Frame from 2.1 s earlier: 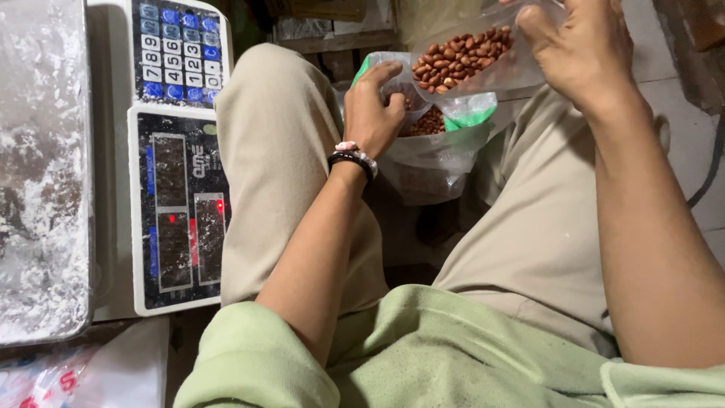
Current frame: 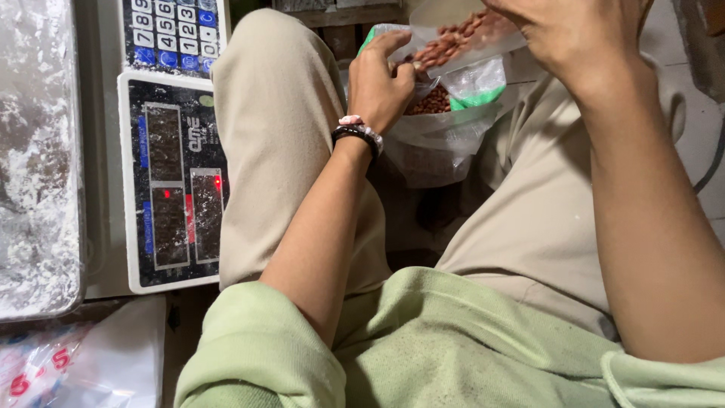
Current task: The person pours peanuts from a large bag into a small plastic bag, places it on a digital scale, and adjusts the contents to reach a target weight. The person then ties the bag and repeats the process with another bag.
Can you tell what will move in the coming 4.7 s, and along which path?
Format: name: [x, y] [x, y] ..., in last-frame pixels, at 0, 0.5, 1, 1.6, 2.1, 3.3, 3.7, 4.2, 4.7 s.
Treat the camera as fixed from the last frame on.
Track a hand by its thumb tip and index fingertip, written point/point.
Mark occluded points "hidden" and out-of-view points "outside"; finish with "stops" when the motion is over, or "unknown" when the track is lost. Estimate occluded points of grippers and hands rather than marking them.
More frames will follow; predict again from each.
translucent plastic scoop: hidden hidden [457, 32] [480, 23] hidden hidden hidden hidden [457, 46]
left hand: [400, 64]/[404, 32] [399, 63]/[404, 30] [401, 60]/[403, 28] [403, 60]/[403, 29] [405, 57]/[410, 35] [395, 68]/[409, 57] [396, 71]/[407, 59] [395, 76]/[400, 54] [394, 73]/[402, 43]

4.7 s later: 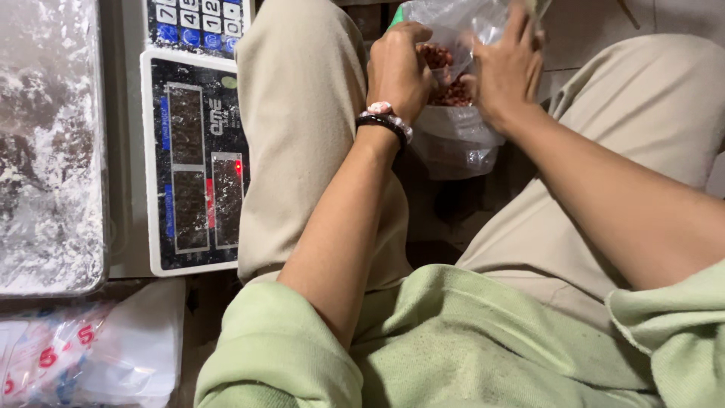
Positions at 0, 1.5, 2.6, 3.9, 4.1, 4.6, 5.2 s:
translucent plastic scoop: [481, 34] [516, 25] [539, 17] hidden hidden hidden hidden
left hand: [416, 61]/[425, 30] [419, 61]/[425, 37] [418, 62]/[425, 36] [420, 61]/[433, 43] [420, 53]/[432, 39] [422, 65]/[432, 50] [422, 61]/[433, 36]
right hand: [478, 77]/[465, 42] [577, 20]/outside outside [468, 46]/[473, 59] [468, 43]/[476, 54] [455, 56]/[459, 61] [464, 48]/[475, 56]

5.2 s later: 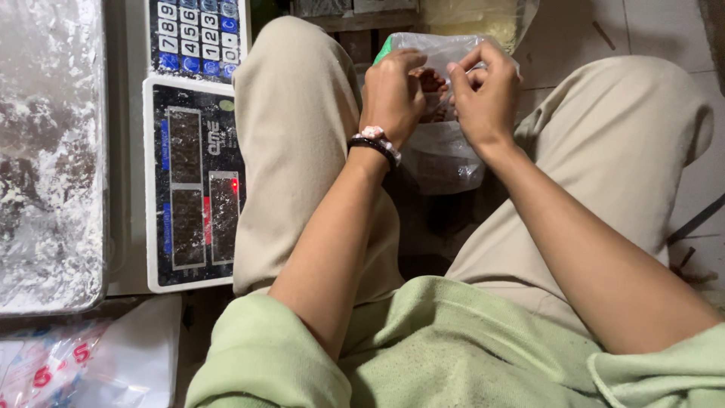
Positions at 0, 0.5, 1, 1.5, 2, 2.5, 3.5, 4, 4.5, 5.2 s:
small clear plastic bag of peanuts: [434, 90] [433, 92] [432, 94] [433, 95] [432, 97] [433, 81] [314, 154] [19, 245] outside outside
left hand: [413, 78]/[423, 55] [411, 83]/[420, 75] [410, 83]/[420, 73] [407, 86]/[417, 72] [405, 73]/[415, 61] [403, 46]/[413, 31] [212, 13]/outside unknown
right hand: [452, 66]/[463, 74] [447, 73]/[458, 74] [439, 79]/[452, 87] [452, 81]/[459, 84] [456, 72]/[477, 79] [471, 41]/[493, 41] outside outside outside outside

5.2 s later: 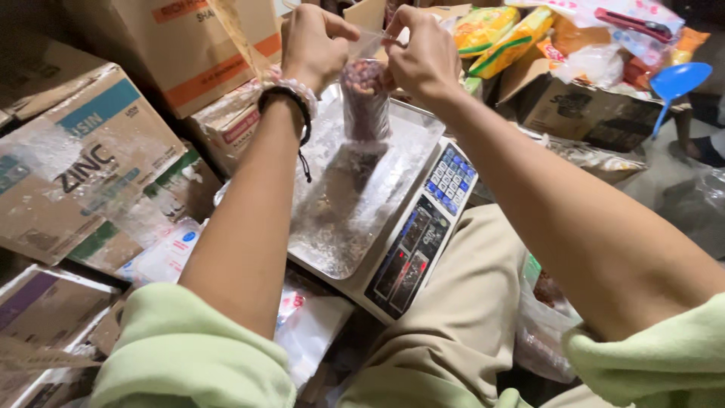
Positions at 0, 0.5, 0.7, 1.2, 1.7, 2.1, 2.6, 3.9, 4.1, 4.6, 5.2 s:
small clear plastic bag of peanuts: [366, 96] [356, 129] [353, 127] [350, 134] [358, 142] stops
left hand: [340, 39]/[354, 33] [337, 123]/[346, 106] [342, 143]/[348, 129] [357, 174]/[360, 163] [358, 193]/[368, 187] [343, 193]/[358, 187] [335, 192]/[351, 181] [330, 196]/[345, 185] [332, 197]/[346, 187] [339, 194]/[351, 186] [416, 200]/[430, 191]
right hand: [394, 42]/[394, 40] [377, 120]/[377, 117] [374, 140]/[375, 137] [380, 169]/[379, 160] [388, 189]/[390, 168] [405, 189]/[404, 177] [413, 190]/[408, 181] [367, 188]/[362, 184] [371, 181]/[367, 175] [440, 166]/[431, 164] [567, 229]/[560, 227]

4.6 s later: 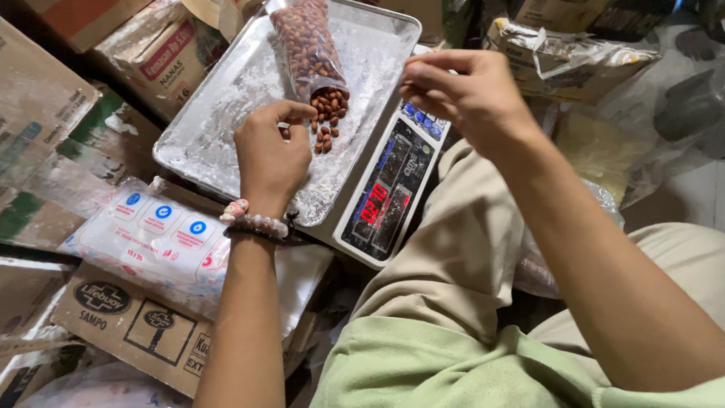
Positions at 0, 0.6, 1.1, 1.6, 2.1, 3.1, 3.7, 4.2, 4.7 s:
left hand: [296, 121]/[311, 110] [391, 118]/[408, 104] [550, 206]/[565, 207] [558, 202]/[573, 204] [400, 122]/[403, 120] [324, 150]/[325, 136] [324, 139]/[317, 126] [321, 118]/[328, 101] [341, 109]/[354, 94]
right hand: [417, 68]/[407, 67] [573, 133]/[564, 132] [593, 176]/[588, 177] [581, 180]/[581, 174] [418, 111]/[407, 92] [327, 121]/[337, 117] [328, 111]/[324, 107] [334, 106]/[330, 104] [365, 101]/[357, 99]

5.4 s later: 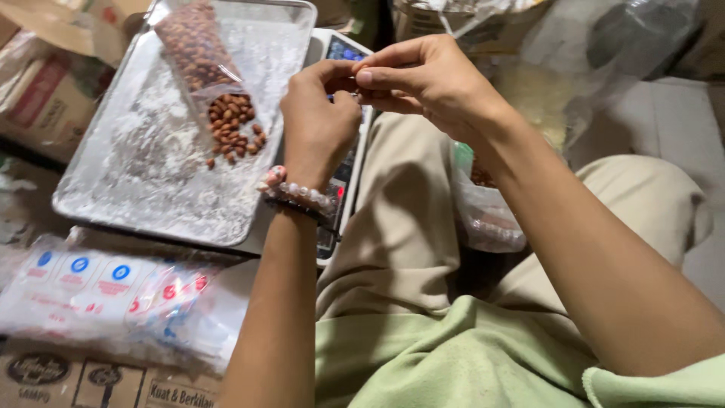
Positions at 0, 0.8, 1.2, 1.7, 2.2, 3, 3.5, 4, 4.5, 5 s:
left hand: [343, 86]/[357, 70] [494, 137]/[496, 131] [481, 128]/[489, 117] [420, 109]/[436, 88] [272, 110]/[284, 91] [218, 167]/[197, 156] [207, 160]/[208, 149] [212, 156]/[211, 154] [201, 135]/[201, 138] [209, 115]/[206, 117]
right hand: [368, 73]/[360, 73] [514, 133]/[505, 131] [500, 121]/[491, 116] [446, 93]/[434, 83] [296, 100]/[283, 84] [246, 139]/[235, 133] [217, 156]/[224, 148] [221, 153]/[216, 150] [211, 131]/[199, 126] [212, 114]/[205, 108]

